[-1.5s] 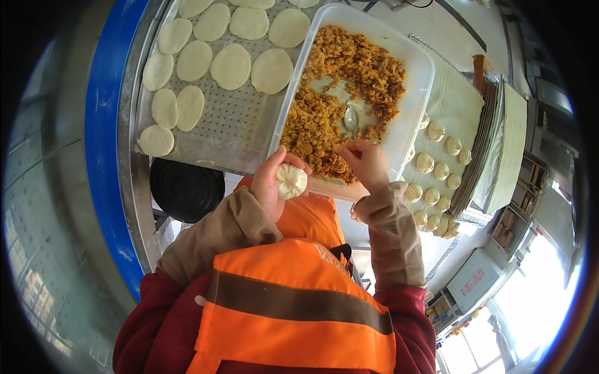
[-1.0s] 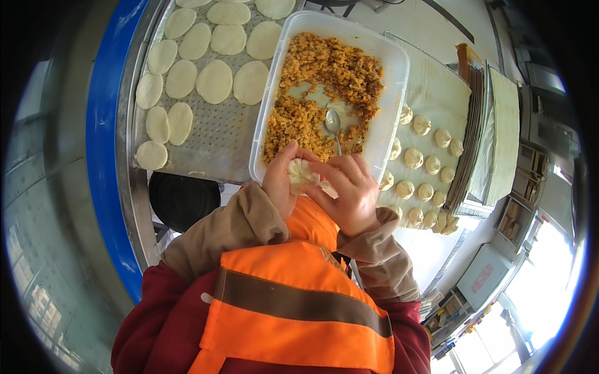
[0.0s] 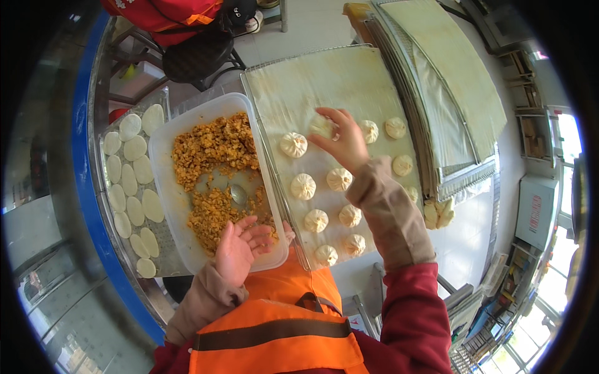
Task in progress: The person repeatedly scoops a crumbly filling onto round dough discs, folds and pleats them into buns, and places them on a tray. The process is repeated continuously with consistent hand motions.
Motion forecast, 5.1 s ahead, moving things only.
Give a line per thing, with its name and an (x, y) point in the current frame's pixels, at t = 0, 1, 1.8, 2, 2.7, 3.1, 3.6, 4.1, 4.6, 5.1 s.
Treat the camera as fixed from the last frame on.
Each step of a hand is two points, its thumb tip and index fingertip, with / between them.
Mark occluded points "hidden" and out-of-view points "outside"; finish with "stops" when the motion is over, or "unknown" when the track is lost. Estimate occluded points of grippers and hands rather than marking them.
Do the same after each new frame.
pleated white bun: (324, 126) (276, 108) (270, 112) stops
white dough wrapper: (139, 246) (139, 246) (139, 246) (144, 242) (142, 269) (144, 265) (141, 261) (139, 262) (155, 247) (147, 259)
metal spoon: (243, 201) (243, 201) (243, 201) (243, 201) (243, 201) (246, 197) (240, 161) (227, 200) (249, 179) (222, 198)
left hand: (226, 220)/(254, 218) (201, 239)/(223, 232) (147, 237)/(138, 235) (151, 239)/(144, 238) (150, 247)/(155, 242) (159, 252)/(158, 244) (144, 247)/(162, 230) (142, 246)/(159, 230) (159, 229)/(173, 214) (152, 244)/(162, 230)
right hand: (309, 139)/(316, 112) (274, 118)/(273, 95) (270, 217)/(268, 209) (278, 221)/(276, 210) (163, 244)/(170, 238) (254, 211)/(264, 207) (255, 172)/(255, 168) (232, 199)/(234, 195) (267, 194)/(269, 192) (228, 198)/(231, 198)

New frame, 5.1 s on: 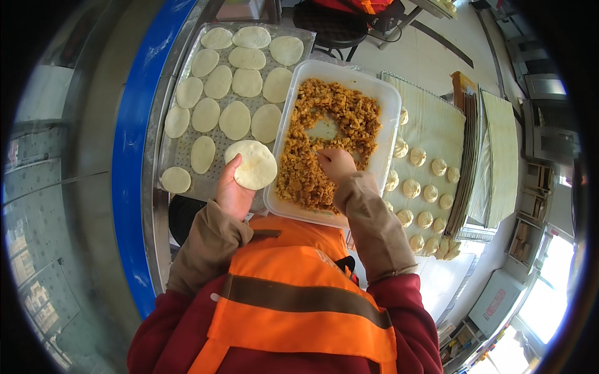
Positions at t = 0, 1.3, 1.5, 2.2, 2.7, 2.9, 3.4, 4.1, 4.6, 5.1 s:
white dough wrapper: (251, 165) (252, 148) (262, 146) (254, 151) (303, 143) (298, 143) (316, 173) (324, 184) (316, 193) (310, 194)
metal spoon: (316, 152) (311, 145) (313, 140) (311, 158) (311, 151) (341, 157) hidden hidden (335, 166) (335, 166)
left hand: (237, 154)/(249, 147) (244, 137)/(252, 131) (255, 135)/(261, 129) (244, 139)/(253, 133) (283, 130)/(302, 127) (283, 129)/(300, 127) (319, 169)/(322, 155) (327, 172)/(330, 164) (322, 188)/(331, 179) (318, 187)/(328, 172)
right hand: (320, 156)/(319, 157) (323, 153)/(321, 155) (327, 160)/(327, 158) (319, 161)/(316, 161) (327, 186)/(325, 168) (347, 192)/(349, 178) (334, 177)/(334, 174) (339, 183)/(343, 172) (330, 194)/(331, 186) (329, 194)/(330, 184)

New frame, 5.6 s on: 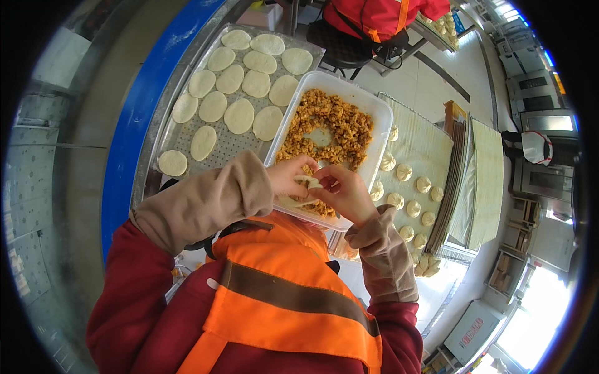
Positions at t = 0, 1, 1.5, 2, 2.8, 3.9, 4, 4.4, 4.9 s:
white dough wrapper: (301, 190) (301, 186) (304, 185) (303, 185) (315, 171) (304, 188) (304, 190) (308, 190) (311, 196)
left hand: (307, 189)/(320, 175) (306, 187)/(317, 176) (310, 180)/(322, 171) (305, 181)/(323, 173) (303, 139)/(331, 156) (306, 152)/(325, 190) (307, 151)/(326, 186) (302, 157)/(326, 178) (311, 164)/(327, 184)
right hand: (313, 192)/(317, 179) (313, 190)/(317, 182) (316, 191)/(321, 180) (310, 188)/(314, 177) (327, 173)/(330, 167) (314, 198)/(311, 193) (312, 197)/(310, 190) (311, 202)/(315, 192) (312, 209)/(317, 199)

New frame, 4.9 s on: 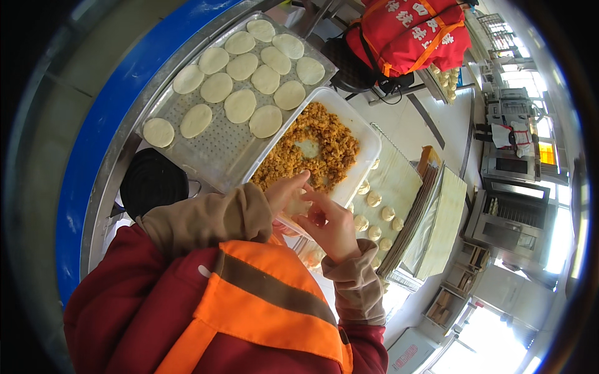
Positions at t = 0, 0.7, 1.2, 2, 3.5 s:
white dough wrapper: (299, 202) (285, 207) (283, 205) (247, 190) (297, 192)
left hand: (305, 172)/(313, 194) (295, 175)/(304, 199) (289, 168)/(301, 196) (240, 161)/(257, 179) (295, 160)/(308, 182)
right hand: (299, 214)/(306, 206) (288, 215)/(294, 210) (285, 213)/(288, 208) (298, 138)/(298, 139) (307, 197)/(317, 185)

